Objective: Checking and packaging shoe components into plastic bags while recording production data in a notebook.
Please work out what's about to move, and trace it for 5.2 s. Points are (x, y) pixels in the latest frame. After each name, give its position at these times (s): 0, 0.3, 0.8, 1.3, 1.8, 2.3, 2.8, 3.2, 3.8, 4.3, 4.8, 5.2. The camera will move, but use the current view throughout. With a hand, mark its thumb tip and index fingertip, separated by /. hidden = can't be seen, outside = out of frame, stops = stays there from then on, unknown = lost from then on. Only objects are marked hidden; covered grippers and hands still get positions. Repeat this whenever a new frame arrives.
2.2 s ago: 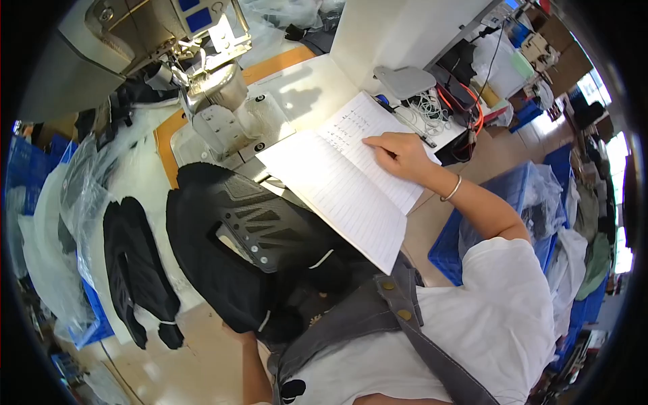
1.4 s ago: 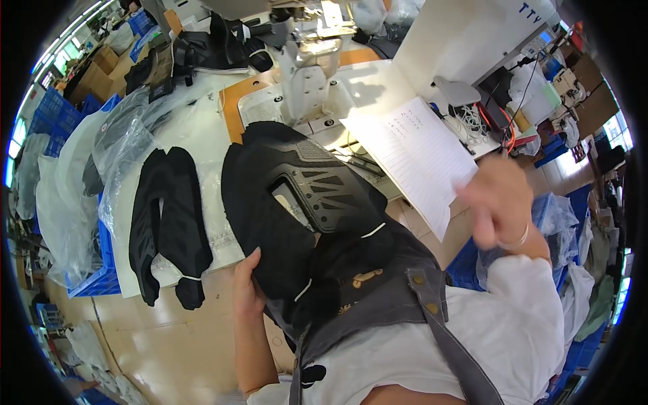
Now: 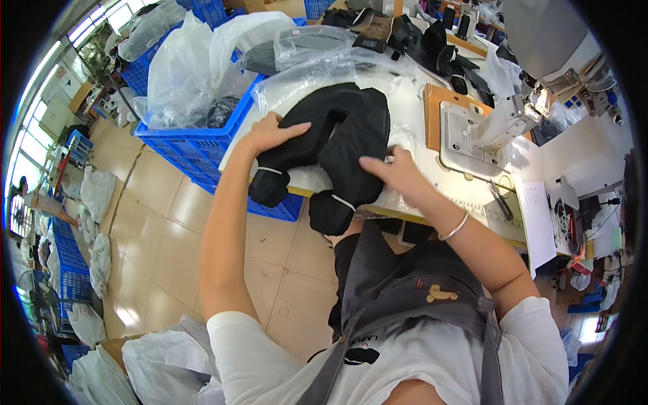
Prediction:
bundle of black shoe uppers: (329, 142) (340, 142) (381, 110) (550, 175) (519, 151) (405, 187) (432, 164) (428, 170) (413, 179) (415, 169) (402, 191) (391, 208)
clear plastic bag: (304, 91) (304, 91) (304, 91) (352, 115) (335, 117) (322, 75) (283, 77) (262, 113) (314, 98) (346, 78) (312, 107) (323, 157)
left hand: (305, 128)/(276, 123) (320, 124)/(313, 126) (340, 156)/(309, 127) (396, 188)/(389, 176) (365, 179)/(353, 175) (365, 111)/(362, 92) (390, 186)/(413, 164) (328, 177)/(344, 157) (314, 183)/(312, 169) (360, 189)/(354, 174) (351, 152)/(349, 135) (322, 219)/(311, 208)
right hand: (365, 160)/(381, 152) (374, 139)/(370, 144) (425, 171)/(429, 124) (581, 250)/(588, 216) (545, 206)/(538, 166) (433, 182)/(411, 145) (461, 170)/(446, 97) (469, 179)/(440, 110) (469, 138)/(439, 112) (474, 117)/(455, 107) (421, 152)/(426, 151) (418, 180)/(437, 184)

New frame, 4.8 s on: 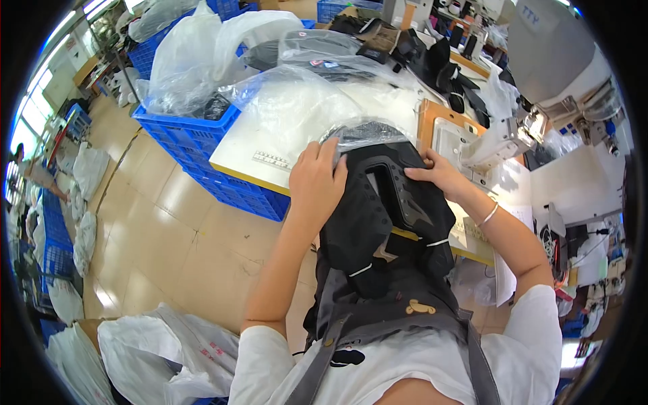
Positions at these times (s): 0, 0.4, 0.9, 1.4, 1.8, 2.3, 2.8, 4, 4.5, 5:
bundle of black shoe uppers: (385, 202) (371, 218) (359, 244) (325, 267) (229, 279) (188, 286) (319, 253) (382, 235) (370, 231) (378, 230)
clear plastic bag: (309, 111) (324, 147) (318, 186) (278, 225) (222, 275) (182, 269) (304, 234) (383, 216) (372, 221) (380, 218)
left hand: (338, 159)/(337, 142) (303, 221)/(293, 210) (285, 260)/(306, 258) (291, 328)/(285, 313) (174, 306)/(190, 319) (84, 249)/(105, 225) (172, 237)/(177, 184) (382, 208)/(403, 189) (393, 198)/(402, 146) (371, 193)/(389, 159)
right hand: (407, 166)/(413, 166) (401, 194)/(421, 199) (423, 225)/(426, 231) (393, 257)/(399, 259) (266, 214)/(279, 223) (156, 213)/(193, 200) (358, 59)/(373, 99) (385, 158)/(393, 150) (390, 194)/(400, 163) (399, 162)/(404, 157)

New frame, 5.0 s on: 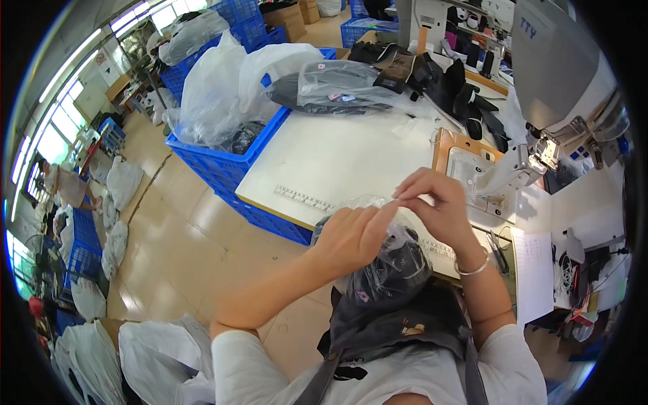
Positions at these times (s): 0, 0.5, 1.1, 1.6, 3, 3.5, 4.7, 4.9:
bundle of black shoe uppers: (380, 265) (373, 272) (364, 263) (372, 263) (378, 276) (359, 271) (367, 273) (330, 291)
clear plastic bag: (380, 255) (374, 262) (362, 256) (371, 254) (377, 272) (355, 266) (369, 269) (332, 288)
left hand: (377, 230)/(392, 199) (375, 238)/(378, 227) (370, 235)/(378, 225) (349, 226)/(339, 217) (370, 250)/(356, 258) (370, 243)/(361, 233) (401, 251)/(382, 229) (314, 263)/(309, 261)
right hand: (402, 202)/(406, 198) (388, 253)/(393, 198) (384, 240)/(390, 228) (413, 256)/(417, 251) (359, 238)/(362, 233) (369, 225)/(361, 215) (414, 209)/(414, 208) (433, 190)/(424, 182)

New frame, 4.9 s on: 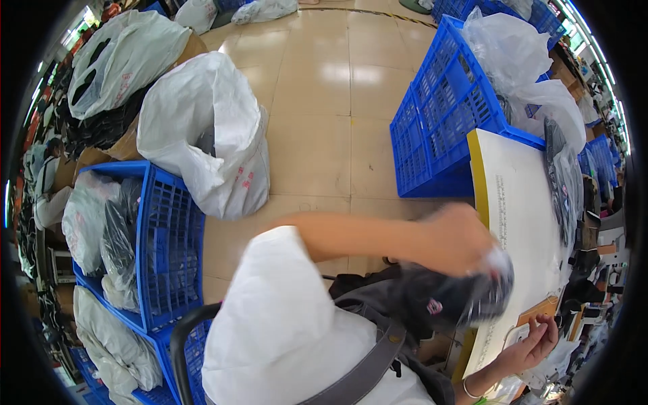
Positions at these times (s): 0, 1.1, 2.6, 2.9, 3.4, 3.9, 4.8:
bundle of black shoe uppers: (456, 289) (179, 114) hidden hidden hidden hidden hidden
clear plastic bag: (461, 289) (175, 113) hidden hidden hidden hidden hidden
translucent plastic bag with sticker: (567, 187) (567, 187) (569, 193) (571, 203) (507, 256) (520, 293) (513, 282)
stack of black shoe uppers: hidden hidden (569, 189) (571, 197) (512, 248) (534, 284) (520, 291)
left hand: (483, 263)/(474, 252) (131, 109)/(135, 114) (564, 184)/(570, 185) (562, 167)/(572, 177) (493, 209)/(509, 227) (527, 301)/(524, 298) (553, 233)/(551, 211)
right hand: (545, 327)/(548, 317) (480, 255)/(479, 255) (483, 326)/(489, 326) (481, 327)/(488, 326) (494, 340)/(513, 338) (468, 348)/(477, 346) (507, 317)/(524, 314)

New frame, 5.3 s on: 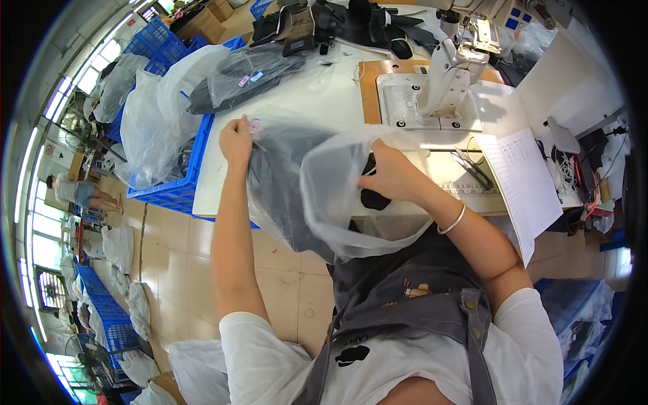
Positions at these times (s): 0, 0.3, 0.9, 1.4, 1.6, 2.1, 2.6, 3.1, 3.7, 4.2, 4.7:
translucent plastic bag with sticker: (324, 187) (312, 177) (273, 162) stops
stack of black shoe uppers: (309, 187) (339, 174) (387, 164) (371, 173) (373, 169) (376, 173) (374, 169) (372, 167) (374, 168) (382, 168) (379, 175)
left hand: (246, 116)/(246, 124) (234, 106)/(226, 112) (343, 134)/(351, 148) (378, 171)/(378, 160) (385, 175)/(381, 160) (353, 169)/(371, 163) (365, 169)/(372, 160) (354, 169)/(364, 160) (358, 184)/(354, 163) (373, 183)/(376, 176) (372, 184)/(374, 189)
right hand: (357, 177)/(370, 155) (388, 183)/(394, 147) (436, 196)/(422, 159) (402, 253)/(403, 212) (395, 232)/(410, 178) (413, 209)/(413, 171) (420, 199)/(408, 165) (394, 213)/(408, 174) (395, 221)/(407, 180) (406, 226)/(417, 183) (595, 285)/(587, 275)

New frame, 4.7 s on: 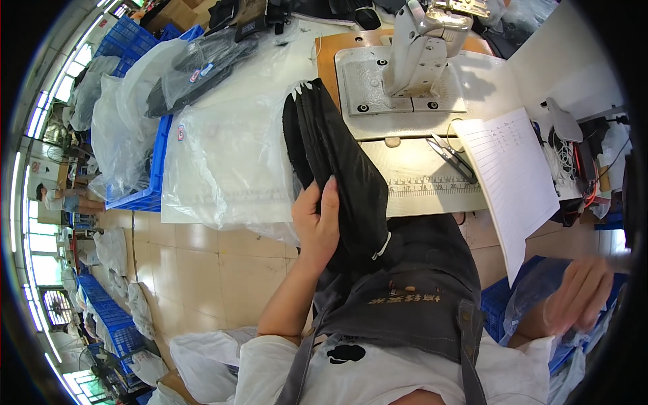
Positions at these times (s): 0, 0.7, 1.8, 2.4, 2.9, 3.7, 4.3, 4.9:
stack of black shoe uppers: (339, 172) (336, 176) (352, 173) (367, 157) (368, 152) (365, 165) stops
open lined notebook: (509, 182) (509, 182) (509, 182) (509, 182) (481, 205) (505, 185) (498, 181) (501, 180)
clear ballpoint pen: hidden hidden (551, 198) (535, 134) (518, 178) (535, 150) (538, 158) (537, 156)
left hand: (331, 184)/(335, 187) (319, 184)/(327, 181) (353, 189)/(315, 142) (410, 199)/(399, 159) (419, 203)/(406, 163) (453, 246)/(465, 209) (452, 240)/(460, 209) unknown
right hand: (587, 317)/(580, 307) (556, 299)/(545, 291) (556, 184)/(552, 163) (546, 143)/(534, 124) (503, 156)/(495, 140) (514, 127)/(507, 140) (501, 141)/(510, 160) (501, 139)/(511, 158)

